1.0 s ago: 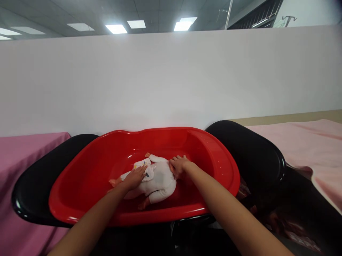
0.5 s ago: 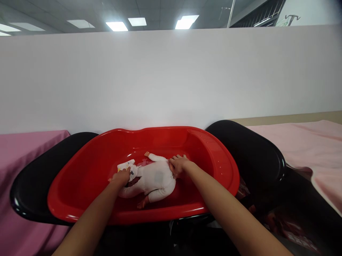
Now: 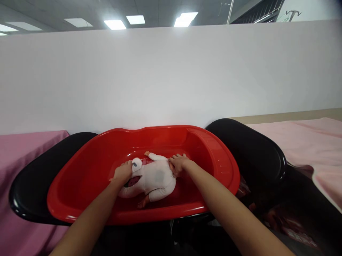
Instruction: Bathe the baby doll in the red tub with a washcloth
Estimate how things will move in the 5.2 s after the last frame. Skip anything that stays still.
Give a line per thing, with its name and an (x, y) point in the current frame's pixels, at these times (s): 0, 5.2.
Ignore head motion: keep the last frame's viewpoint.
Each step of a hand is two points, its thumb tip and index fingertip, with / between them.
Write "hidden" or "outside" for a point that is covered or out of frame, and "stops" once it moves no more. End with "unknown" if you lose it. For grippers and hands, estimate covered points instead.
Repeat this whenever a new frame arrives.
left hand: (132, 167)/(130, 167) (137, 177)/(138, 174)

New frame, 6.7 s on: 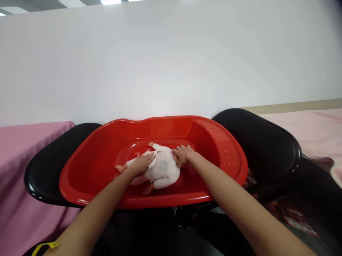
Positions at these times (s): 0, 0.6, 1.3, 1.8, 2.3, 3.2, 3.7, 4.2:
white patterned washcloth: (148, 160) (134, 158) (144, 157) (157, 161) (148, 161) (133, 158) (161, 162) (166, 164)
left hand: (149, 162)/(155, 156) (137, 167)/(137, 155) (142, 157)/(143, 150) (151, 167)/(160, 164) (144, 165)/(151, 161) (136, 161)/(134, 156) (161, 172)/(164, 161) (172, 168)/(170, 152)

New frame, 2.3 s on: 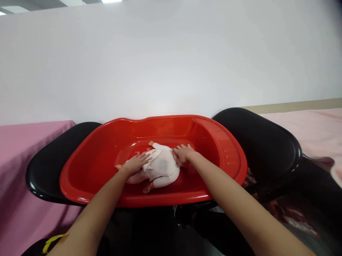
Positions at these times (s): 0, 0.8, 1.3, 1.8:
white patterned washcloth: (148, 160) (133, 157) (161, 162) (166, 163)
left hand: (144, 164)/(151, 160) (137, 160)/(134, 156) (161, 171)/(164, 160) (172, 167)/(170, 151)

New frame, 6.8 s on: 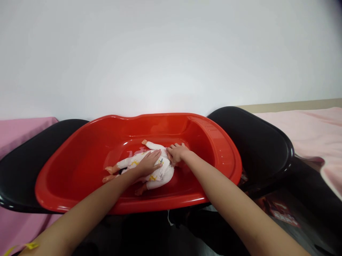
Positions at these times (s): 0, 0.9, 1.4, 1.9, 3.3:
white patterned washcloth: hidden (152, 158) (159, 166) (160, 164) (149, 160)

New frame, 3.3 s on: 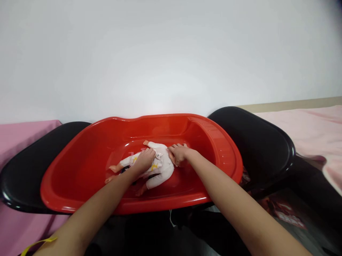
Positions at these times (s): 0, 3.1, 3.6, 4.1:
white patterned washcloth: (150, 161) (156, 171) (160, 173) (165, 176)
left hand: (154, 156)/(155, 157) (160, 156)/(162, 152) unknown

